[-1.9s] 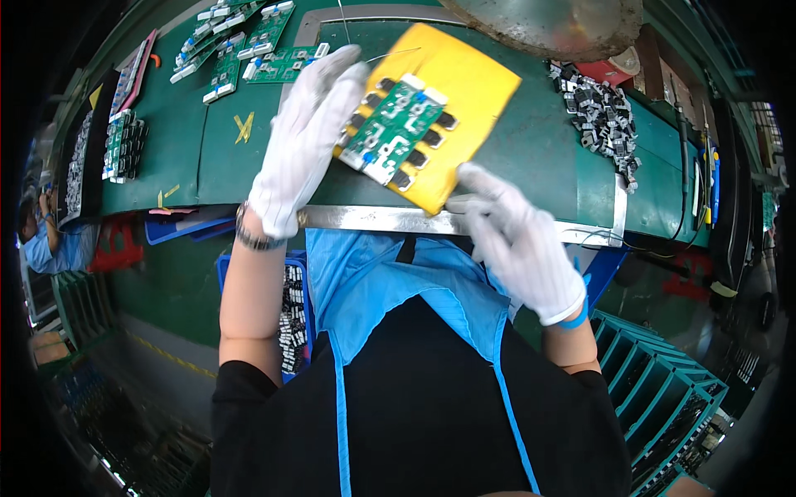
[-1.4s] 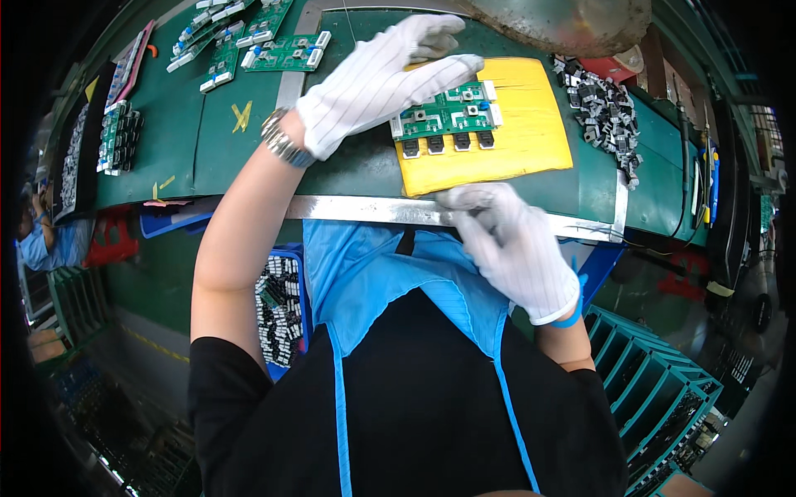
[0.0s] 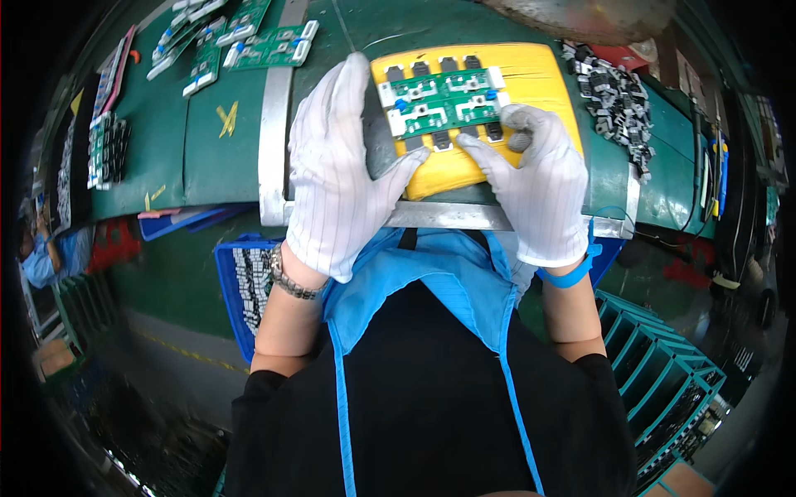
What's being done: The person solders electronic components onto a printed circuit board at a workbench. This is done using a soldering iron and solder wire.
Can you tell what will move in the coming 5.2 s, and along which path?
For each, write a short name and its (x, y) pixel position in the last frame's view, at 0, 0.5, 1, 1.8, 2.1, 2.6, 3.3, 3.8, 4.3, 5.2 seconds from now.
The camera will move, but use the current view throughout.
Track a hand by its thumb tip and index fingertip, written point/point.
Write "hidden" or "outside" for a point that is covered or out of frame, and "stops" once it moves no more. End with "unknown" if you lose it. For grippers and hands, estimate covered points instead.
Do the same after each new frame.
soldering iron: (693, 147) (697, 140) (708, 155) (501, 173) (571, 169) (593, 166) (567, 189) (551, 183) stops
solder wire: (348, 40) (348, 40) (331, 37) (317, 192) (203, 164) (287, 160) (321, 136) stops
left hand: (408, 157)/(359, 61) (314, 79)/(319, 25) (316, 52)/(325, 47) (434, 239)/(447, 228) (316, 172)/(304, 175) (342, 189)/(337, 181) (410, 158)/(409, 144) (411, 158)/(407, 145) (416, 156)/(413, 144) (413, 156)/(416, 139)
right hand: (467, 142)/(508, 121) (701, 156)/(677, 131) (714, 165)/(711, 153) (470, 232)/(477, 193) (532, 215)/(542, 200) (597, 201)/(612, 155) (569, 198)/(590, 171) (543, 190)/(580, 169) (543, 190)/(563, 164) (554, 194)/(567, 167)

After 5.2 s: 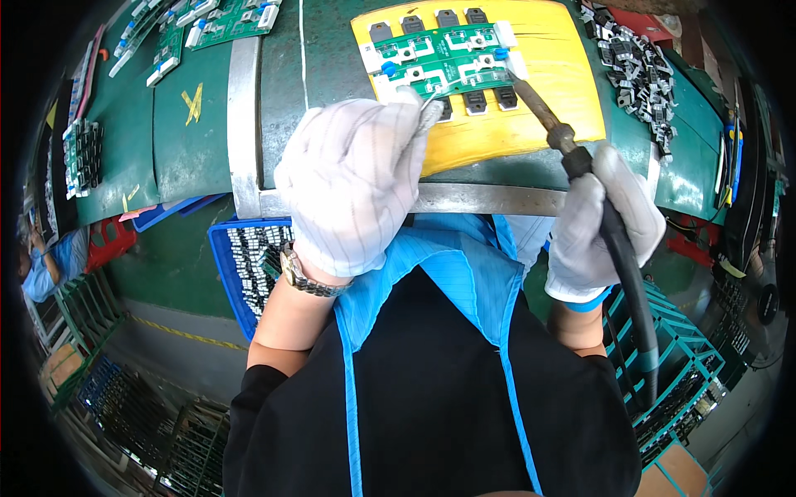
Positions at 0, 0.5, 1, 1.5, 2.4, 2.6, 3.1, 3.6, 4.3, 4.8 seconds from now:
soldering iron: (587, 175) (608, 159) (614, 138) (611, 161) (601, 164) (601, 163) (599, 162) (610, 169) (594, 160) (605, 163)
solder wire: (307, 102) (299, 93) (295, 102) (309, 105) (312, 104) (316, 104) (319, 103) (370, 103) (304, 106) (304, 110)
left hand: (417, 124)/(421, 104) (381, 113)/(389, 94) (380, 126)/(390, 102) (405, 132)/(414, 109) (406, 135)/(417, 106) (411, 136)/(422, 108) (413, 136)/(431, 109) (444, 160)/(465, 138) (396, 131)/(415, 99) (394, 135)/(416, 101)
right hand: (587, 180)/(604, 150) (597, 147)/(621, 135) (602, 127)/(622, 115) (617, 151)/(628, 141) (606, 160)/(620, 139) (605, 156)/(618, 138) (606, 154)/(616, 137) (632, 167)/(622, 146) (617, 150)/(604, 128) (618, 157)/(614, 134)

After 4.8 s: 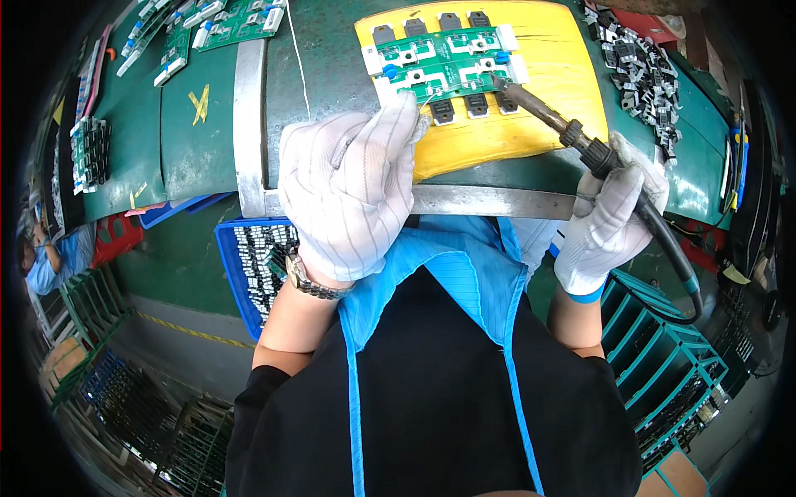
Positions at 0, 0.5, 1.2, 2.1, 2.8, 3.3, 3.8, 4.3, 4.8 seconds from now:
soldering iron: (608, 165) (592, 160) (586, 160) (579, 158) (596, 153) (604, 193) (703, 127) (610, 150) (579, 151)
solder wire: (308, 112) (320, 107) (320, 106) (317, 94) (368, 127) (205, 93) (314, 164) (299, 191) (293, 195)
left hand: (397, 137)/(418, 103) (411, 132)/(427, 102) (407, 133)/(420, 103) (381, 130)/(408, 86) (453, 214)/(495, 207) (390, 176)/(409, 168) (296, 189)/(292, 180) (272, 216)/(277, 208) (277, 209)/(276, 210)
right hand: (620, 159)/(617, 136) (596, 150)/(602, 129) (582, 155)/(594, 134) (570, 156)/(588, 138) (541, 178)/(553, 149) (537, 222)/(556, 210) (689, 85)/(699, 68) (614, 154)/(625, 124) (579, 144)/(593, 122)

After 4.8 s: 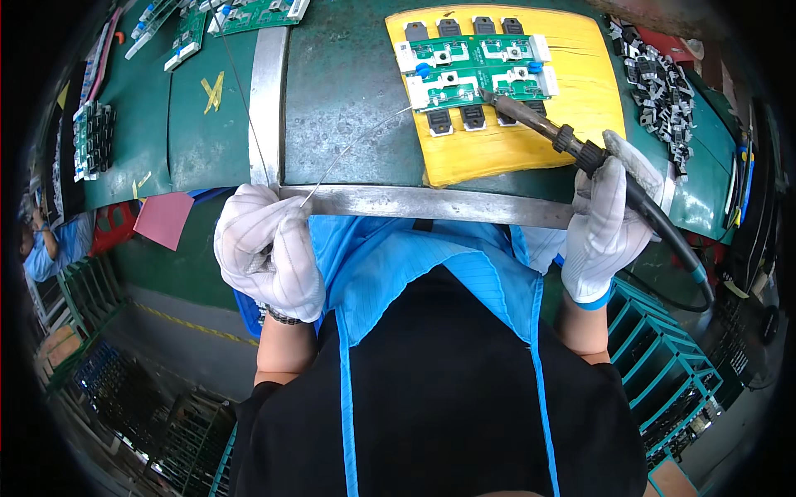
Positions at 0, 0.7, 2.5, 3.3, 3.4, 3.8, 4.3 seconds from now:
soldering iron: (601, 165) (596, 163) (625, 169) (593, 164) (593, 164) (594, 167) (587, 166)
solder wire: (311, 194) (315, 197) (410, 222) (347, 199) (352, 197) (349, 195) (364, 187)
left hand: (292, 208)/(293, 209) (293, 215)/(296, 211) (395, 222)/(402, 211) (324, 210)/(325, 209) (331, 207)/(333, 206) (327, 202)/(329, 200) (342, 200)/(347, 191)
right hand: (601, 158)/(615, 138) (602, 156)/(606, 134) (649, 172)/(639, 143) (590, 162)/(607, 140) (589, 161)/(606, 139) (601, 171)/(605, 140) (593, 166)/(601, 134)

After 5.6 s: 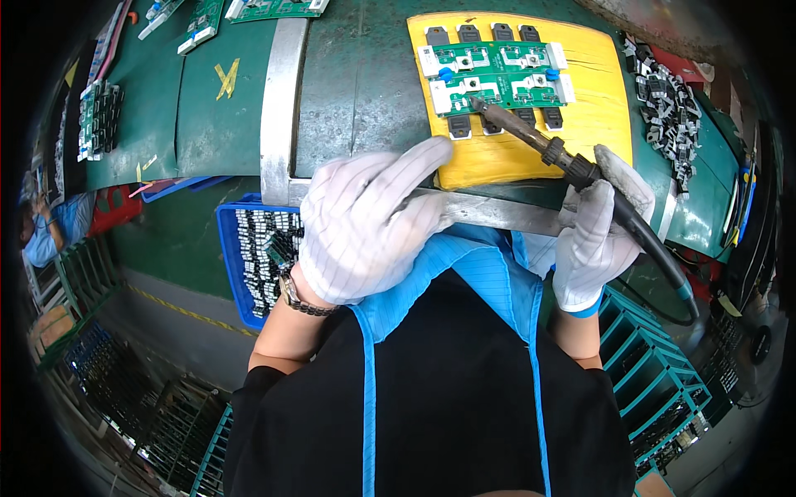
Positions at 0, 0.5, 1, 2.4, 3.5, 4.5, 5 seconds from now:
solder wire: (353, 147) (361, 201) (375, 183) (352, 147) (397, 182) (421, 178) (414, 181)
left hand: (432, 216)/(435, 198) (337, 209)/(342, 192) (349, 197)/(357, 181) (434, 212)/(441, 196) (349, 202)/(370, 188) (388, 201)/(403, 184) (368, 215)/(386, 197)
right hand: (598, 175)/(602, 146) (593, 176)/(611, 153) (594, 175)/(600, 143) (617, 186)/(617, 151) (559, 184)/(586, 155) (540, 193)/(574, 155) (577, 194)/(599, 158)

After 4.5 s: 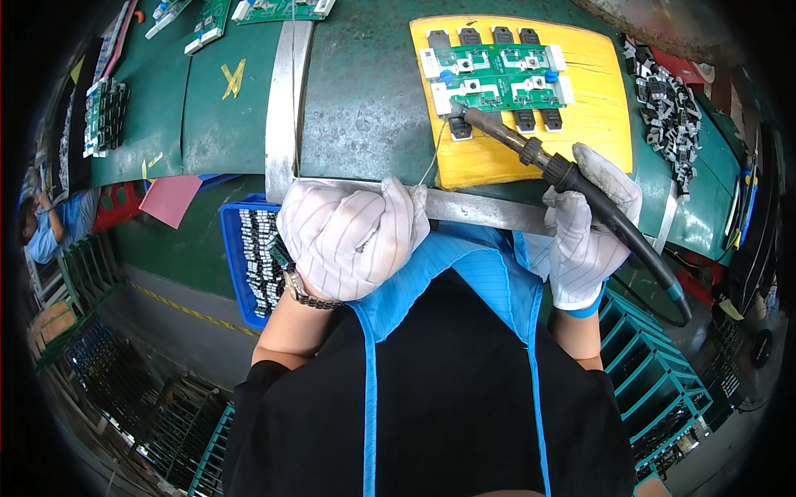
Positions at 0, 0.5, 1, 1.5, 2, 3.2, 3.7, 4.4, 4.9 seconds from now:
green circuit board with transistors: (496, 78) (496, 78) (496, 78) (496, 78) (494, 78) (492, 39) (551, 74) (551, 110) (561, 122)
soldering iron: (575, 183) (593, 186) (737, 243) (740, 179) (770, 221) stops
solder wire: (423, 178) (416, 180) (247, 95) (326, 103) (244, 140) stops
left hand: (391, 201)/(405, 183) (370, 214)/(389, 195) (327, 119)/(322, 96) (310, 122)/(292, 109) (436, 110)/(414, 21) (366, 49)/(402, 36) (423, 69)/(495, 78) (481, 146)/(496, 106) (495, 184)/(552, 88)
right hand: (540, 193)/(574, 156) (577, 194)/(599, 159) (733, 252)/(738, 224) (744, 183)/(738, 165) (657, 149)/(674, 124) outside (718, 244)/(709, 162) (639, 143)/(591, 128) (627, 170)/(613, 139)

